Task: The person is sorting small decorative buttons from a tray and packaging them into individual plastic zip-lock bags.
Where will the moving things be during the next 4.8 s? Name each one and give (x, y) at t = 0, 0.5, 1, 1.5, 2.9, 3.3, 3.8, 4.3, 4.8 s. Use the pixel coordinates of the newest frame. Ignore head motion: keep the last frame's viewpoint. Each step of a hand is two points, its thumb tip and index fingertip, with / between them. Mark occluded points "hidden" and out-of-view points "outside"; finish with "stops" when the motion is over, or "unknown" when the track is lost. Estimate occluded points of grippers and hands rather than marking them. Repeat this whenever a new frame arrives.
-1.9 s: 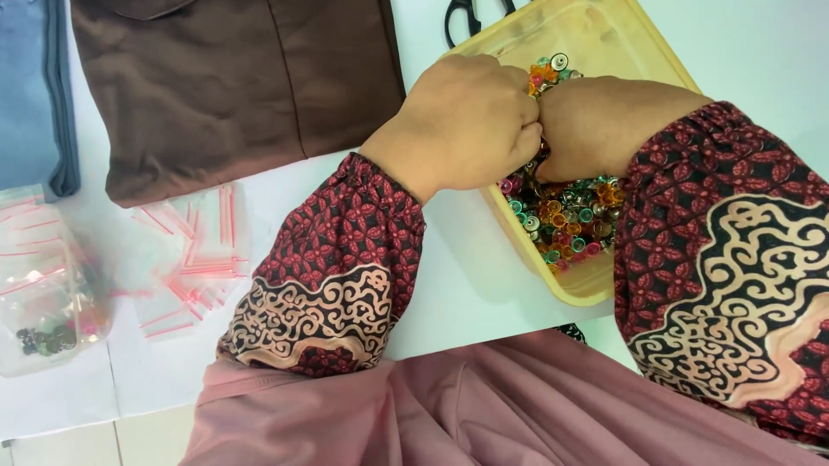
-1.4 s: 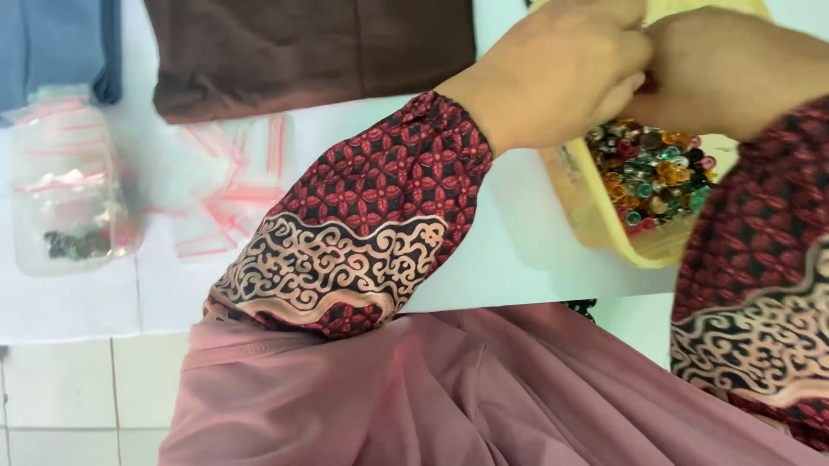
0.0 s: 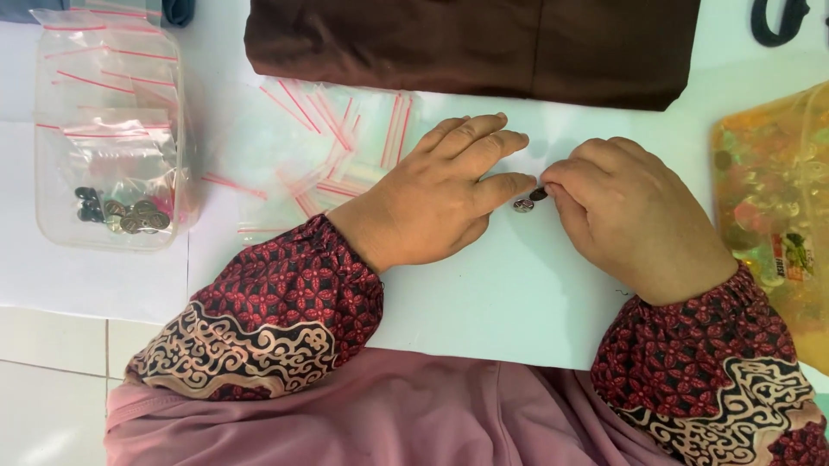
dark metallic button: hidden hidden hidden hidden (524, 157) (510, 178) hidden hidden hidden
left hand: (479, 195)/(527, 182) (531, 225)/(557, 209) outside outside/(803, 212) (466, 168)/(506, 161) (483, 168)/(527, 153) (798, 246)/outside outside/(778, 199) outside/(771, 206)
right hand: (550, 186)/(548, 182) (578, 188)/(572, 198) outside outside (511, 165)/(527, 179) (530, 159)/(527, 156) outside outside outside

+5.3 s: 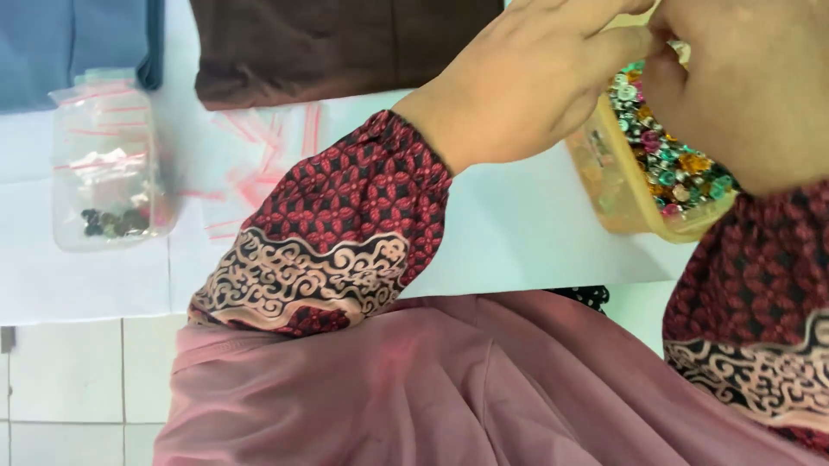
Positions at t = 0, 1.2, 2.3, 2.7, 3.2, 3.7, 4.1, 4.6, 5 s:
left hand: (596, 67)/(642, 52) (363, 115)/(397, 108) (621, 71)/(605, 92) (619, 69)/(605, 89) (616, 61)/(612, 70) (357, 79)/(382, 75) (363, 119)/(377, 103) (398, 111)/(421, 102) (610, 30)/(608, 49)
right hand: (663, 36)/(686, 53) (409, 110)/(401, 103) (659, 95)/(649, 109) (650, 89)/(657, 103) (634, 61)/(641, 70) (412, 54)/(405, 64) (417, 105)/(413, 108) (479, 102)/(464, 92) (658, 37)/(659, 47)

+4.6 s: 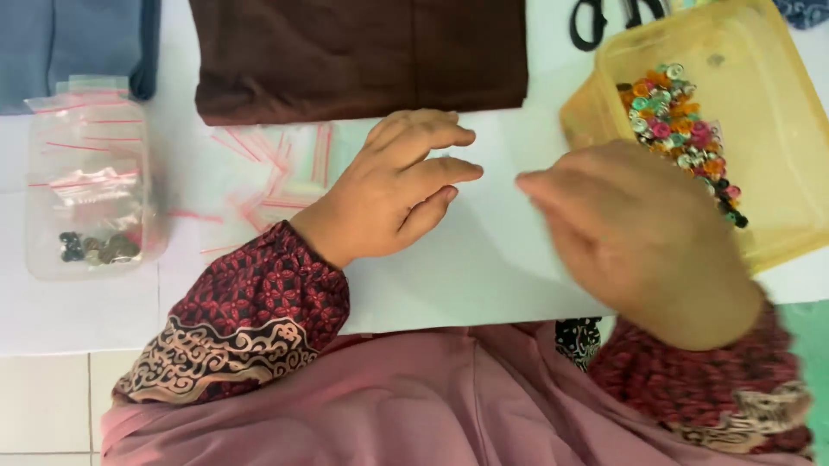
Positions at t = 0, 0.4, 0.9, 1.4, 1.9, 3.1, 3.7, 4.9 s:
left hand: (453, 181)/(478, 174) (652, 107)/(648, 124) (600, 117)/(591, 141) (595, 116)/(592, 139) (603, 111)/(590, 135) (475, 145)/(499, 148) (409, 140)/(423, 140) (682, 140)/(653, 151)
right hand: (547, 184)/(531, 174) (691, 114)/(688, 120) (658, 128)/(659, 129) (656, 125)/(664, 136) (661, 111)/(656, 110) (642, 170)/(629, 171) (456, 153)/(450, 156) (678, 141)/(672, 152)

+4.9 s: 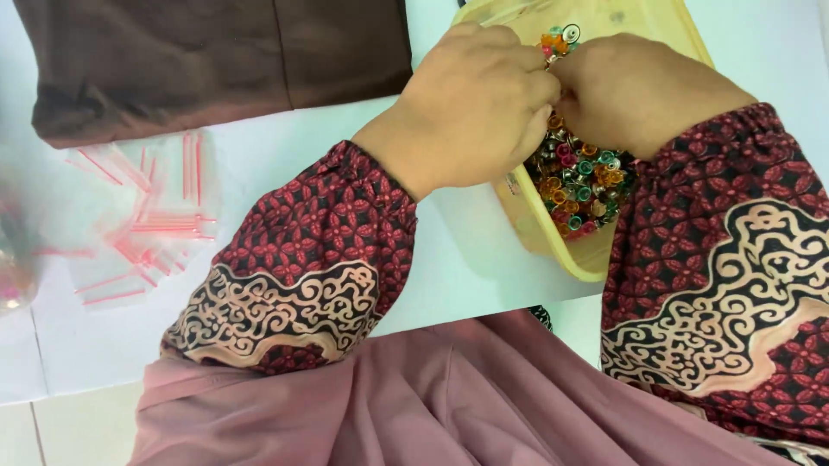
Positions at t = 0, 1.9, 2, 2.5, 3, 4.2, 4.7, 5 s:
small clear zip-lock bag: hidden hidden hidden hidden hidden hidden (247, 106) (267, 78)
round silver button: hidden hidden (592, 60) (435, 118) hidden hidden hidden (383, 148)
left hand: (546, 98)/(528, 112) (546, 72)/(578, 57) (521, 59)/(550, 46) (373, 126)/(397, 106) (204, 120)/(207, 123) (184, 145)/(188, 131) (207, 114)/(217, 117) (168, 120)/(152, 90)

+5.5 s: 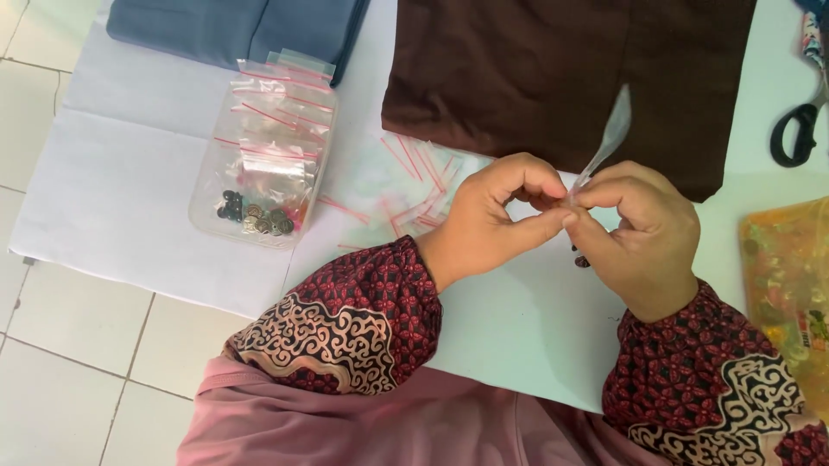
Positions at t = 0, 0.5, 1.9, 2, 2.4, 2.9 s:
small clear zip-lock bag: (605, 145) (592, 157) (564, 165) (564, 163) (566, 167) (569, 209)
left hand: (568, 212)/(560, 197) (558, 201)/(565, 203) (559, 208)/(560, 210) (560, 207)/(562, 209) (575, 225)/(567, 225) (572, 237)/(582, 169)
right hand: (564, 202)/(576, 203) (562, 213)/(567, 212) (572, 215)/(575, 192) (578, 211)/(571, 189) (594, 194)/(590, 192) (575, 222)/(585, 205)

